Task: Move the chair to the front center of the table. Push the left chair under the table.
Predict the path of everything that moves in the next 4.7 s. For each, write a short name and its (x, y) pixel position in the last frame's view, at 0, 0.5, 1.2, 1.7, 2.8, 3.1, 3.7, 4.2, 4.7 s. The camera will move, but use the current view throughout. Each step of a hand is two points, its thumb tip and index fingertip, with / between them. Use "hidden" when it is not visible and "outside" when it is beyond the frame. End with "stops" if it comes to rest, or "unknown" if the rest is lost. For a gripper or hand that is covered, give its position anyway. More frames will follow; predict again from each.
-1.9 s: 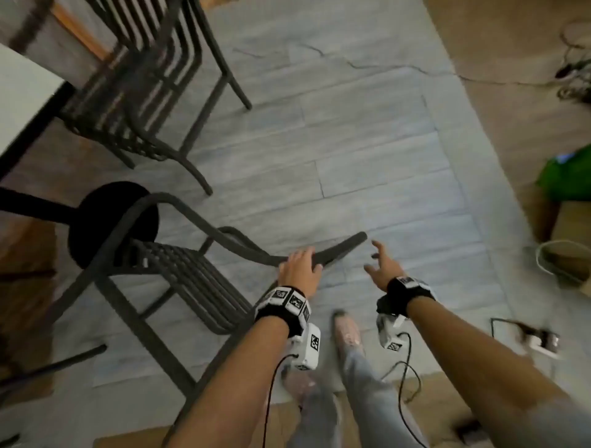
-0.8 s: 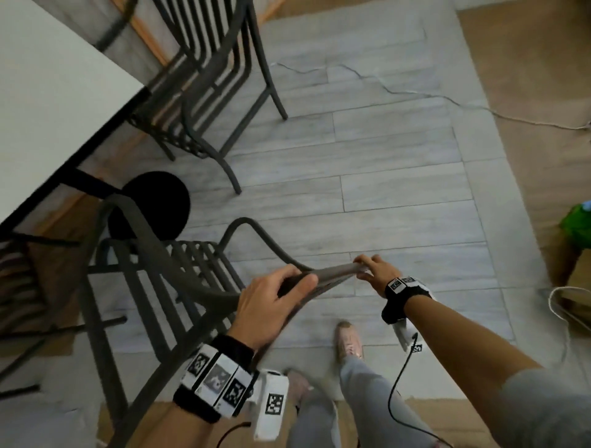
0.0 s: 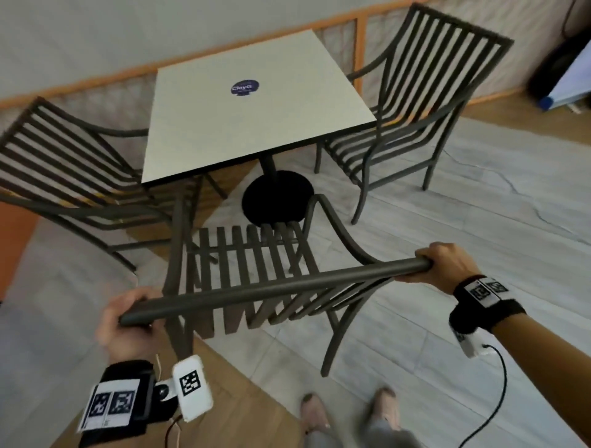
dark slatted metal armchair: (259, 282) (276, 281) (285, 293) (282, 259) (272, 234) (288, 249) stops
dark slatted metal armchair: (97, 185) (97, 185) (97, 185) (97, 185) (97, 185) (97, 185) (94, 181) (107, 189) (128, 184)
left hand: (137, 298)/(154, 298) (122, 341)/(131, 349) (144, 385)/(149, 387) (164, 302)/(159, 304) (143, 250)/(143, 244) (63, 226)/(58, 222) (72, 208)/(73, 201) (87, 216)/(93, 211) (118, 201)/(124, 198)
right hand: (399, 281)/(424, 276) (368, 305)/(388, 297) (379, 331)/(389, 323) (349, 264)/(367, 262) (259, 221)/(259, 212) (84, 175)/(89, 175) (79, 201)/(87, 197) (122, 212)/(124, 207) (155, 194)/(155, 191)

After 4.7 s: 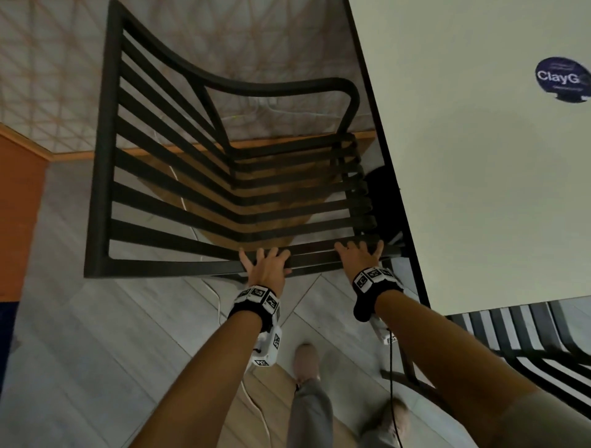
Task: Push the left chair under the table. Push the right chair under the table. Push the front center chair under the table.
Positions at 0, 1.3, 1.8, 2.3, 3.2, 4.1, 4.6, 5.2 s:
dark slatted metal armchair: (226, 176) (320, 240) stops
left hand: (285, 266)/(289, 256) (404, 346)/(439, 340) outside outside outside outside outside outside
right hand: (352, 264)/(339, 247) (516, 382)/(507, 364) outside outside outside outside outside outside

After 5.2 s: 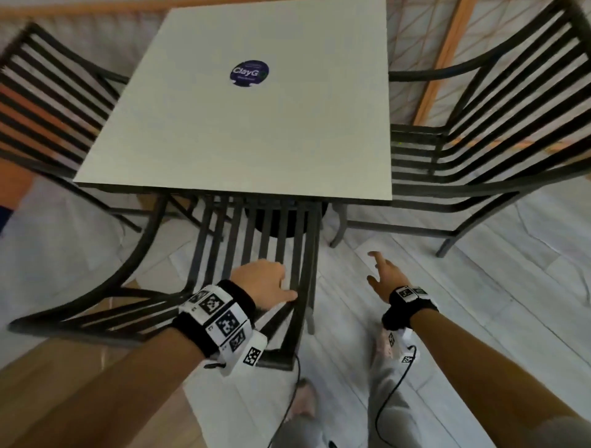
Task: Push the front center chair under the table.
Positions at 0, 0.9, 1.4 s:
dark slatted metal armchair: (231, 272) (244, 280) (244, 272)
left hand: (299, 291)/(283, 275) (184, 346)/(210, 328) (187, 332)/(210, 317)
right hand: (368, 277)/(369, 254) (316, 308)/(300, 291) (318, 299)/(304, 285)

